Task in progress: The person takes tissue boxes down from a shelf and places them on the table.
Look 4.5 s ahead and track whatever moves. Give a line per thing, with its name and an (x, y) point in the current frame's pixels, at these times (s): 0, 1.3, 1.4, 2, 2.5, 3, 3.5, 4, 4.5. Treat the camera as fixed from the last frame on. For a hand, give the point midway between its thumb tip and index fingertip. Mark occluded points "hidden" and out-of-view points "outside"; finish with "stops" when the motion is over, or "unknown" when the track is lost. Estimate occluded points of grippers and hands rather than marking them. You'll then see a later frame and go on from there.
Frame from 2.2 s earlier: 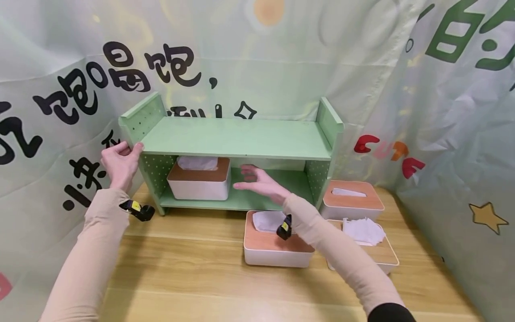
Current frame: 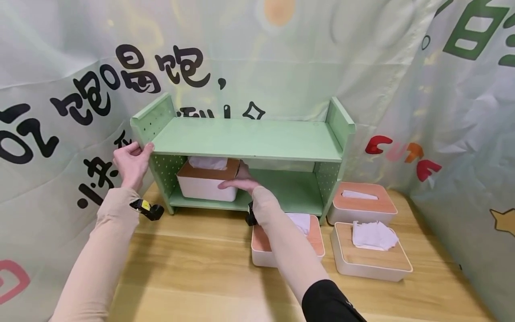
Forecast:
white tissue box with wooden lid: (208, 180) (205, 183) (205, 183) (209, 183) (209, 188) (206, 196) (205, 203) (205, 210) (202, 219)
right hand: (233, 171) (222, 169) (224, 168) (234, 168) (236, 172) (234, 181) (234, 189) (232, 197) (228, 206)

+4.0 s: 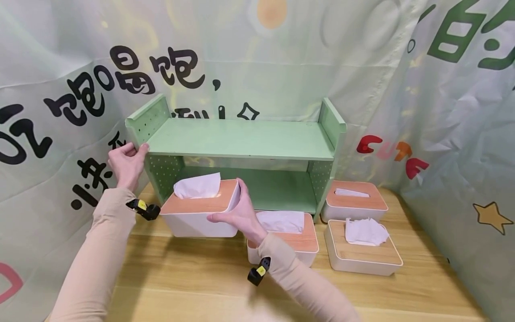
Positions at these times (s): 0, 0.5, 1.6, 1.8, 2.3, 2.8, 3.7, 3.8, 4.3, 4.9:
white tissue box with wooden lid: (201, 208) (198, 218) (194, 225) (194, 227) (192, 229) (194, 231) (199, 236) stops
right hand: (227, 196) (223, 205) (217, 213) (215, 214) (213, 218) (219, 222) (232, 233) (230, 234) (226, 233) (226, 232)

